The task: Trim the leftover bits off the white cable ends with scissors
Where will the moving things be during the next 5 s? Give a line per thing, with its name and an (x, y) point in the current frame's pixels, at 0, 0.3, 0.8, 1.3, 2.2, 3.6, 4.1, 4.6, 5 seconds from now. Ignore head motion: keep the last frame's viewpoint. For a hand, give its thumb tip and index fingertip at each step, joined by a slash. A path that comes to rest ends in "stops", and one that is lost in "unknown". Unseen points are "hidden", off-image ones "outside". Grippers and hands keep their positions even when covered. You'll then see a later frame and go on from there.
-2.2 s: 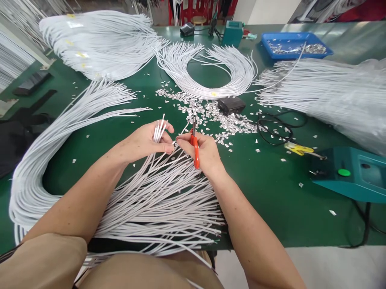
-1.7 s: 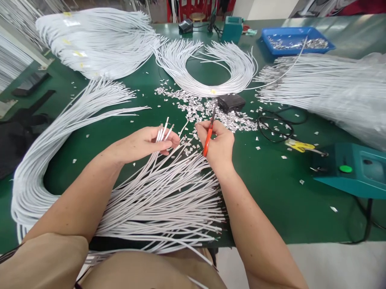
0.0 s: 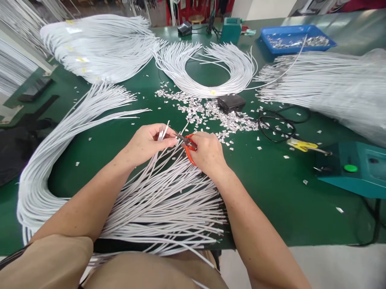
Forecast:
red-handled scissors: (189, 144) (189, 144) (188, 144) (187, 144) (200, 138) (189, 145) (185, 148) stops
small bunch of white cables: (157, 150) (158, 150) (158, 149) (159, 149) (162, 151) (156, 151) (149, 147) stops
left hand: (179, 140)/(175, 137) (178, 140)/(175, 138) (177, 139)/(176, 137) (176, 139)/(176, 138) (182, 140)/(179, 135) (172, 149)/(160, 145) (167, 144)/(151, 138) (168, 144)/(153, 139) (170, 145)/(153, 138)
right hand: (186, 143)/(191, 151) (188, 142)/(192, 150) (185, 143)/(191, 151) (185, 143)/(191, 151) (182, 135)/(182, 138) (170, 144)/(173, 147) (175, 148)/(186, 153) (177, 150)/(186, 158) (179, 150)/(187, 157)

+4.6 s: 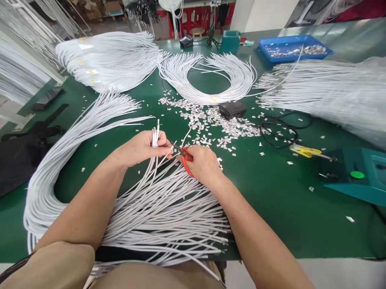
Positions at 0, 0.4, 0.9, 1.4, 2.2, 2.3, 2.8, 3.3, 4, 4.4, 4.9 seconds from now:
red-handled scissors: (185, 156) (186, 156) (186, 155) (191, 149) (197, 147) (196, 147) (196, 149) (200, 146) (196, 148) (200, 145) (190, 152)
small bunch of white cables: (154, 154) (154, 154) (154, 154) (155, 154) (158, 157) (159, 157) (159, 157) (166, 159) (159, 159) (162, 158) (158, 155)
left hand: (171, 150)/(157, 146) (173, 151)/(157, 145) (172, 151)/(157, 145) (173, 150)/(158, 146) (177, 153)/(163, 150) (177, 154)/(163, 150) (177, 154)/(164, 146) (180, 156)/(186, 149) (180, 159)/(181, 145) (181, 155)/(181, 141) (181, 149)/(176, 136)
right hand: (179, 157)/(188, 164) (182, 156)/(190, 164) (181, 157)/(190, 164) (182, 151)/(190, 157) (179, 148)/(179, 149) (179, 148)/(178, 150) (180, 149)/(181, 152) (192, 142)/(186, 140) (183, 147)/(179, 145) (182, 146)/(182, 147) (186, 152)/(194, 160)

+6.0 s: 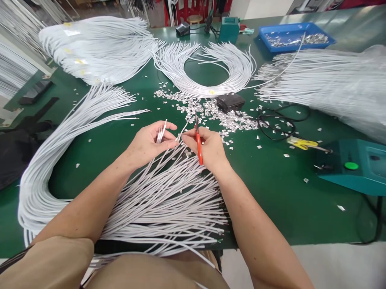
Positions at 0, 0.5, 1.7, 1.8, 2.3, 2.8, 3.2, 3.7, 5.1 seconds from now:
red-handled scissors: (198, 140) (198, 137) (189, 143) (191, 143) (191, 144) (191, 144) (191, 144) (198, 142) (191, 143)
right hand: (185, 139)/(185, 141) (182, 138)/(180, 138) (187, 144)/(190, 149) (190, 142)/(192, 148) (195, 142)/(194, 148) (195, 141)/(197, 148) (199, 143)/(198, 149) (186, 139)/(191, 146) (184, 143)/(195, 150)

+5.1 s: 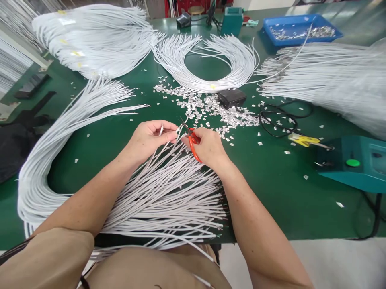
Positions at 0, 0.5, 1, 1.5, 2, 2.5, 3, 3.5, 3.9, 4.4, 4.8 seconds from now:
red-handled scissors: (192, 139) (189, 141) (199, 138) (202, 133) (203, 132) (190, 141) (189, 141) (187, 143) (186, 146) (192, 143) (197, 136)
small bunch of white cables: (157, 145) (158, 147) (158, 146) (162, 150) (161, 149) (165, 151) (158, 147) (155, 146) (155, 147) (153, 146) (156, 148)
left hand: (178, 133)/(177, 129) (179, 134)/(180, 133) (180, 132)/(180, 134) (185, 137)/(182, 144) (182, 137)/(182, 131) (180, 150)/(187, 126) (174, 142)/(165, 138) (173, 140)/(164, 134) (173, 140)/(164, 134) (173, 140)/(159, 132) (178, 144)/(166, 136)
right hand: (184, 139)/(195, 146) (185, 141)/(191, 147) (187, 136)/(191, 140) (185, 130)/(183, 130) (188, 130)/(186, 131) (181, 137)/(178, 138) (177, 139)/(178, 144) (181, 145)/(191, 150) (179, 148)/(190, 154) (180, 141)/(186, 146) (180, 135)/(178, 135)

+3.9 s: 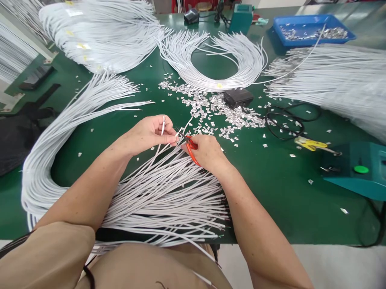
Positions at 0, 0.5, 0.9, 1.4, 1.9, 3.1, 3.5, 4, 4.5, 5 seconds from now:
red-handled scissors: (190, 144) (197, 142) (203, 135) (201, 135) (203, 133) (194, 140) stops
left hand: (178, 139)/(169, 132) (178, 139)/(164, 130) (183, 143)/(171, 134) (182, 140)/(174, 134) (182, 140)/(171, 133) (181, 138)/(184, 128) (180, 138)/(183, 129) (181, 140)/(182, 129) (180, 140)/(181, 130) (177, 138)/(179, 130)
right hand: (183, 146)/(194, 153) (184, 140)/(190, 145) (185, 133)/(183, 133) (183, 134)/(184, 135) (188, 131)/(188, 134) (199, 137)/(199, 144) (199, 138)/(201, 144) (201, 139)/(201, 146) (191, 141)/(200, 149) (195, 140)/(200, 147)

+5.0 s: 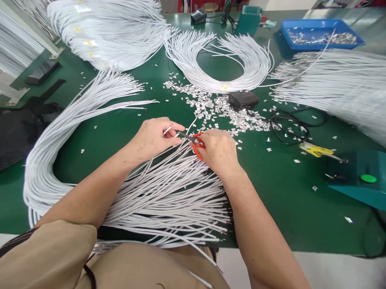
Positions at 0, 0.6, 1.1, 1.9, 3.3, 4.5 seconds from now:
red-handled scissors: (195, 141) (206, 137) (212, 134) (194, 140) (211, 135) (192, 142)
small bunch of white cables: (159, 145) (162, 147) (161, 146) (159, 145) (168, 145) (170, 146)
left hand: (181, 139)/(183, 131) (185, 141)/(187, 125) (187, 140)/(185, 129) (181, 137)/(180, 123) (182, 140)/(182, 133) (184, 137)/(184, 135)
right hand: (199, 141)/(204, 149) (190, 131)/(192, 140) (196, 131)/(197, 138) (199, 136)/(201, 144) (195, 131)/(196, 138) (191, 143)/(197, 151)

